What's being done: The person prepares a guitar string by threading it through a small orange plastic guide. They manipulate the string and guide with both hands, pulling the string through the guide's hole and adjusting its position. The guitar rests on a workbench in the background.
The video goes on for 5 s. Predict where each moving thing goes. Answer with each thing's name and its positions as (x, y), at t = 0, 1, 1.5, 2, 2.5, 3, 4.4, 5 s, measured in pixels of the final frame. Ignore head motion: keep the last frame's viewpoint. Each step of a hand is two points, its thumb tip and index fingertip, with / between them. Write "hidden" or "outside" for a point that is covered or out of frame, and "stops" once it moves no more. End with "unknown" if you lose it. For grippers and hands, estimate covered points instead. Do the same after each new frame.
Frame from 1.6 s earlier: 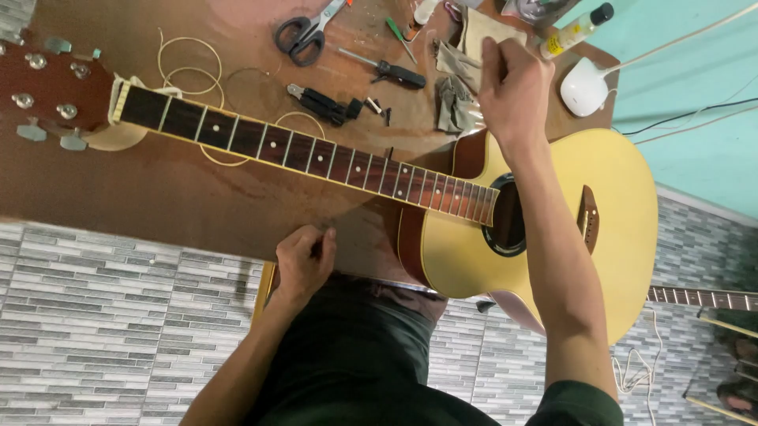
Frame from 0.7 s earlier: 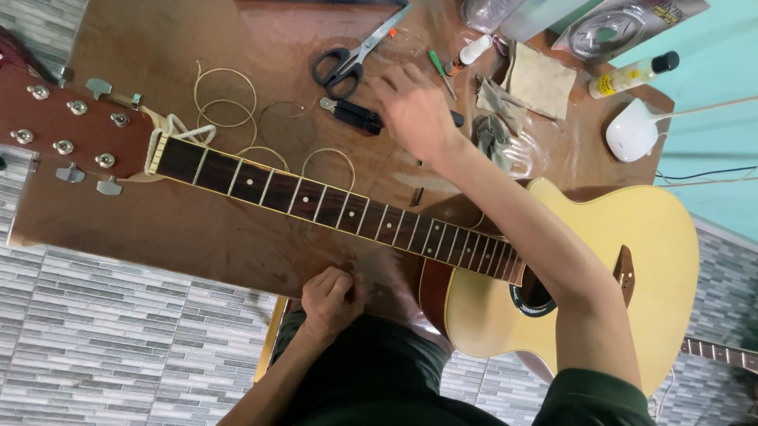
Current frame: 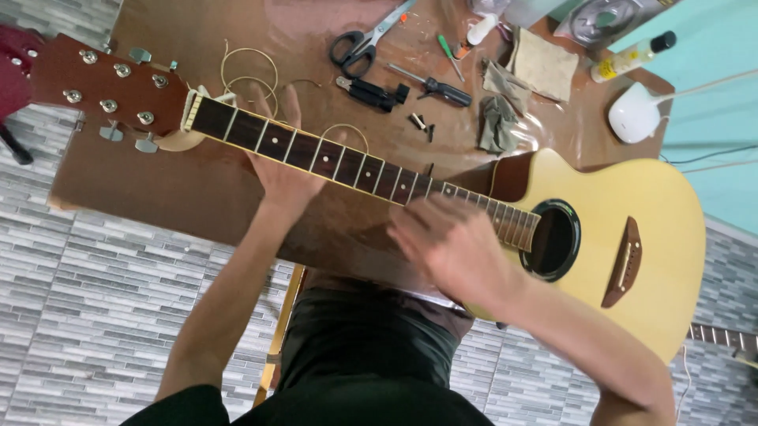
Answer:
thin guitar string with orange plastic guide: (412, 26) (412, 26) (412, 26) (415, 23) (419, 21) (488, 13) (424, 388) (435, 377)
coiled bronze guitar string: (343, 147) (287, 195) (357, 205) stops
coiled bronze guitar string: hidden hidden hidden (280, 207) (273, 182) stops
loosely coiled bronze guitar string: (250, 80) (250, 80) (246, 84) (273, 125) stops
left hand: (344, 131)/(286, 87) (305, 219)/(277, 188) (301, 148)/(276, 111) (363, 231)/(317, 175) (337, 191)/(305, 153) (320, 273)/(321, 268) (424, 417)/(422, 403) (419, 397)/(426, 366)
right hand: (397, 221)/(392, 226) (337, 227)/(335, 198) (338, 236)/(361, 201) (430, 246)/(436, 237) (422, 59)/(423, 62) (529, 26)/(519, 24) (474, 404)/(451, 397) (478, 385)/(465, 372)

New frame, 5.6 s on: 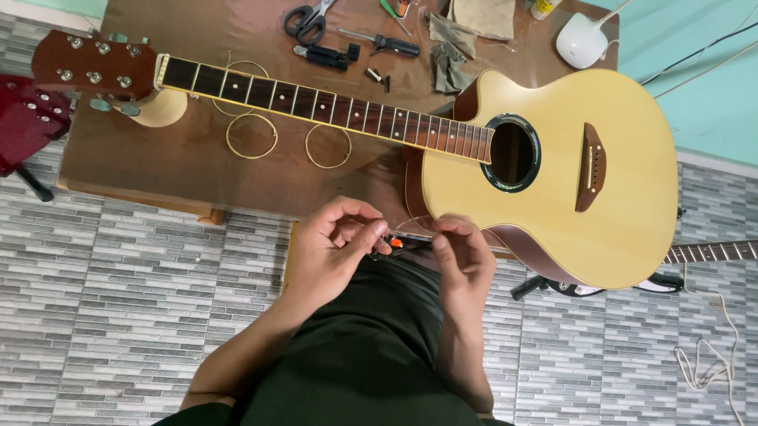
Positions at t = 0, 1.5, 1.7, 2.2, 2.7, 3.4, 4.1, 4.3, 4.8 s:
thin guitar string with orange plastic guide: (406, 240) (411, 249) (413, 245) (412, 243) (413, 241) (371, 243) (363, 221) (390, 235) (399, 251)
left hand: (385, 231)/(381, 219) (398, 227)/(402, 220) (395, 221)/(398, 213) (398, 219)/(401, 213) (398, 223)/(402, 217) (364, 213)/(365, 211) (345, 196)/(346, 192) (369, 210)/(371, 204) (368, 231)/(373, 232)
right hand: (437, 235)/(440, 222) (439, 244)/(427, 232) (444, 256)/(443, 222) (427, 252)/(431, 242) (455, 234)/(449, 243) (482, 67)/(479, 85) (450, 132)/(434, 126) (406, 240)/(406, 227) (409, 255)/(413, 239)

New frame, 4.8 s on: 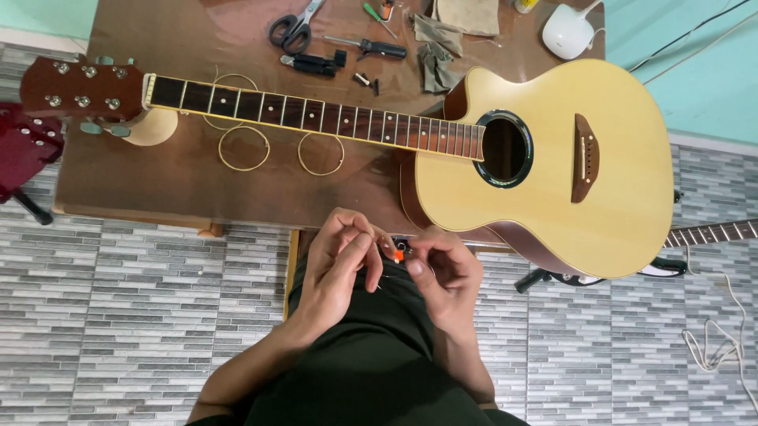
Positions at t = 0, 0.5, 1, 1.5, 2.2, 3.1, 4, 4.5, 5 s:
thin guitar string with orange plastic guide: (397, 256) (407, 271) (400, 263) (406, 269) (406, 261) (414, 267) (408, 255) (404, 254) (398, 253)
left hand: (364, 238)/(369, 238) (402, 279)/(400, 249) (394, 246)/(396, 247) (400, 277)/(412, 256) (404, 267)/(404, 259) (416, 268)/(418, 252) (405, 274)/(403, 250) (394, 255)/(399, 248) (388, 248)/(400, 247)
right hand: (407, 259)/(410, 242) (415, 267)/(414, 263) (411, 268)/(410, 262) (417, 265)/(418, 264) (419, 257)/(420, 253) (439, 258)/(426, 245) (440, 256)/(434, 247) (419, 253)/(421, 245) (424, 261)/(406, 261)

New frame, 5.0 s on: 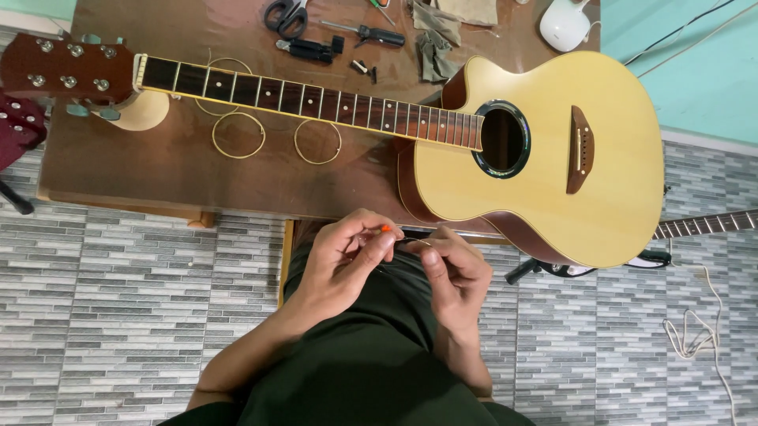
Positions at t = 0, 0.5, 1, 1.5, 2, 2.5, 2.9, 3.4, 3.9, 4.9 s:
thin guitar string with orange plastic guide: (400, 240) (397, 236) (397, 234) (405, 243) (410, 245) (416, 261) (401, 238) (398, 218) (397, 238) (386, 246)
left hand: (390, 236)/(402, 235) (385, 231)/(401, 242) (397, 241)/(399, 244) (408, 252)/(408, 248) (410, 251)/(408, 251) (402, 242)/(403, 241) (380, 223)/(385, 225) (386, 227)/(390, 232) (385, 224)/(391, 227) (392, 223)/(396, 236)
right hand: (427, 249)/(407, 249) (414, 247)/(405, 244) (402, 244)/(405, 234) (419, 236)/(410, 228) (415, 241)/(413, 243) (426, 259)/(409, 268) (426, 246)/(428, 221) (420, 231)/(409, 222) (429, 255)/(419, 243) (402, 231)/(397, 219)

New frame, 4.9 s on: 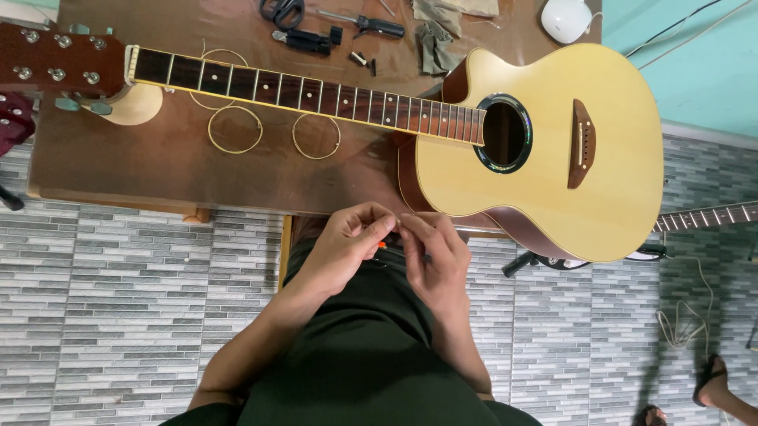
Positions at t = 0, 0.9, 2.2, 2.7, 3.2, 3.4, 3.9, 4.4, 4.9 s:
thin guitar string with orange plastic guide: (386, 243) (397, 226) (380, 219) (402, 220) (423, 226) (417, 224) (406, 228) (395, 240) (401, 251)
left hand: (392, 219)/(396, 232) (360, 197)/(372, 201) (394, 215)/(396, 216) (354, 194)/(366, 198) (331, 197)/(338, 209) (330, 197)/(333, 215) (312, 181)/(324, 216) (371, 220)/(340, 239) (386, 220)/(366, 238)
right hand: (403, 227)/(398, 215) (439, 210)/(436, 210) (413, 237)/(394, 214) (436, 214)/(418, 203) (512, 198)/(499, 184) (488, 190)/(480, 178) (576, 210)/(566, 191) (566, 208)/(565, 196) (478, 198)/(495, 170)

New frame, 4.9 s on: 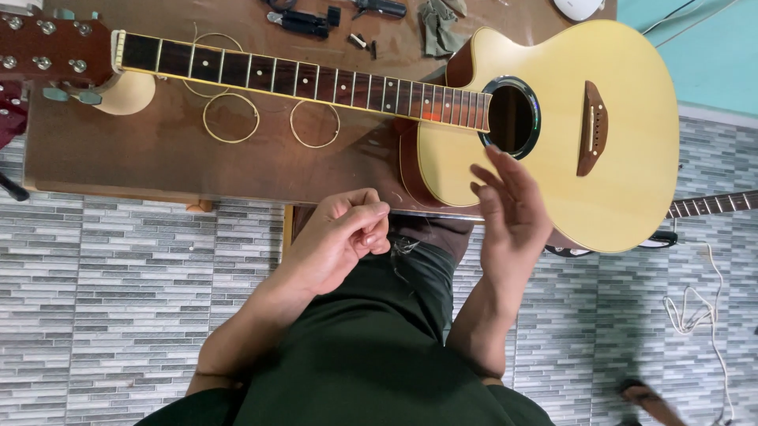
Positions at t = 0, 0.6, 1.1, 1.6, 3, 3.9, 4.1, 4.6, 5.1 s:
thin guitar string with orange plastic guide: (400, 243) (408, 235) (405, 231) (412, 246) (424, 243) (430, 245) (429, 244) (409, 225) (394, 237)
left hand: (385, 210)/(364, 229) (392, 234)/(377, 266) (396, 254)/(389, 275) (404, 244)/(412, 238) (420, 248)/(425, 240) (411, 246)/(429, 247) (405, 249)/(425, 250) (410, 248)/(402, 189) (350, 205)/(341, 155)
right hand: (482, 186)/(500, 157) (417, 235)/(422, 227) (419, 239)/(420, 231) (412, 259)/(419, 237) (427, 246)/(426, 247) (437, 235)/(431, 237) (432, 240)/(426, 243) (425, 221)/(422, 225) (432, 218)/(415, 224)

